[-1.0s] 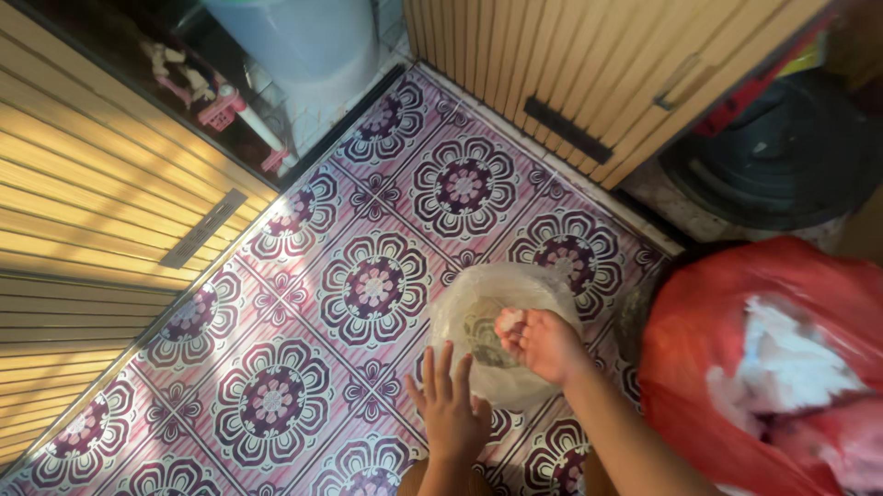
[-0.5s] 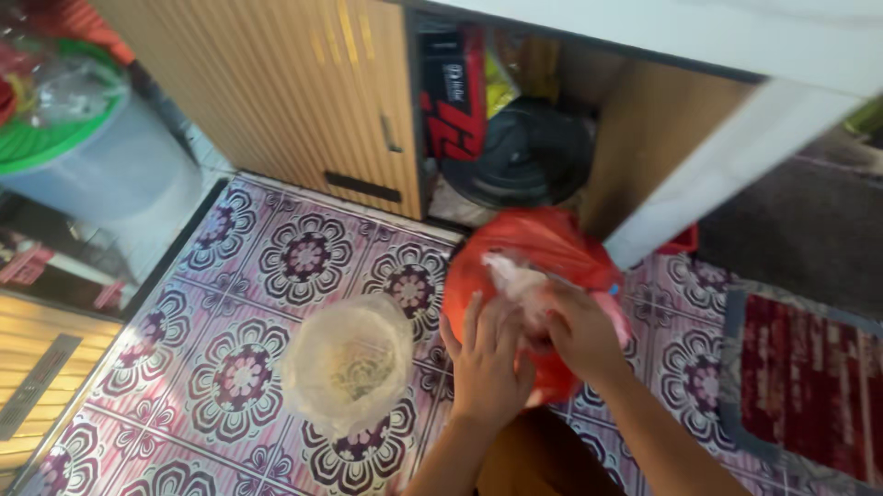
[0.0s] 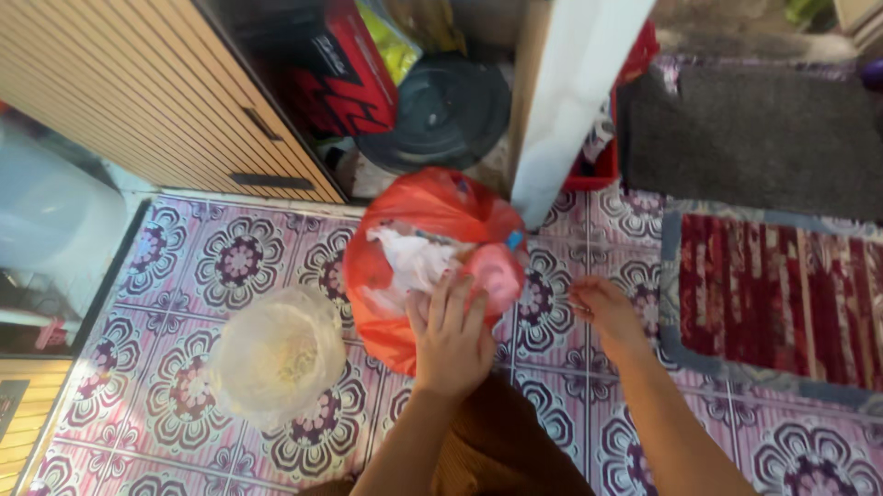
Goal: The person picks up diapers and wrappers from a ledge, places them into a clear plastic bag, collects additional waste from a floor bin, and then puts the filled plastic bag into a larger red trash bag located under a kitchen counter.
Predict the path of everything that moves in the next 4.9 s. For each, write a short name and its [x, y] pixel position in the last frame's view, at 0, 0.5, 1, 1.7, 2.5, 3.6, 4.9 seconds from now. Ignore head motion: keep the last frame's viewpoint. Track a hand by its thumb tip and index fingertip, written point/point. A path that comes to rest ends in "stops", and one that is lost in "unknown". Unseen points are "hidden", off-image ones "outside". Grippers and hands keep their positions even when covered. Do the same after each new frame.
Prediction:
small filled pink plastic bag: [494, 276] [494, 276] [492, 282] [444, 283] [462, 299] [465, 272] [469, 285]
left hand: [485, 327]/[481, 292] [494, 331]/[487, 293] [477, 339]/[481, 321] [441, 321]/[442, 311] [460, 362]/[455, 306] [480, 325]/[466, 292] [543, 339]/[519, 309]
right hand: [583, 288]/[575, 280] [543, 276]/[537, 262] [527, 306]/[524, 283] [461, 317]/[460, 306] [486, 341]/[466, 276] [495, 295]/[480, 250] [534, 294]/[530, 285]

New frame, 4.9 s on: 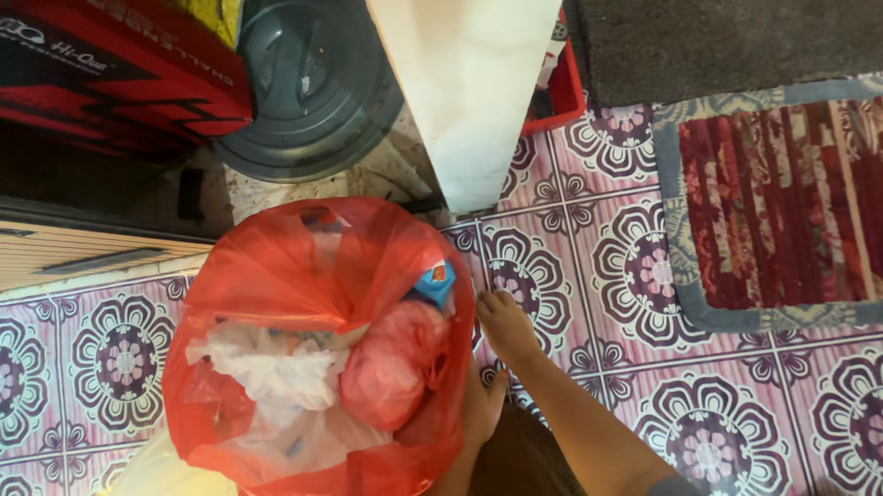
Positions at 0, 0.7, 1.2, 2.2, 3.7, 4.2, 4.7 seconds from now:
left hand: [505, 374]/[468, 343] [509, 491]/[501, 438] outside [443, 421]/[466, 396] [464, 423]/[468, 398] [458, 459]/[494, 455] outside
right hand: [481, 320]/[475, 310] [486, 328]/[463, 317] [293, 420]/[276, 385] [538, 333]/[531, 317] [477, 383]/[476, 363] [407, 448]/[418, 426] outside/[421, 428]

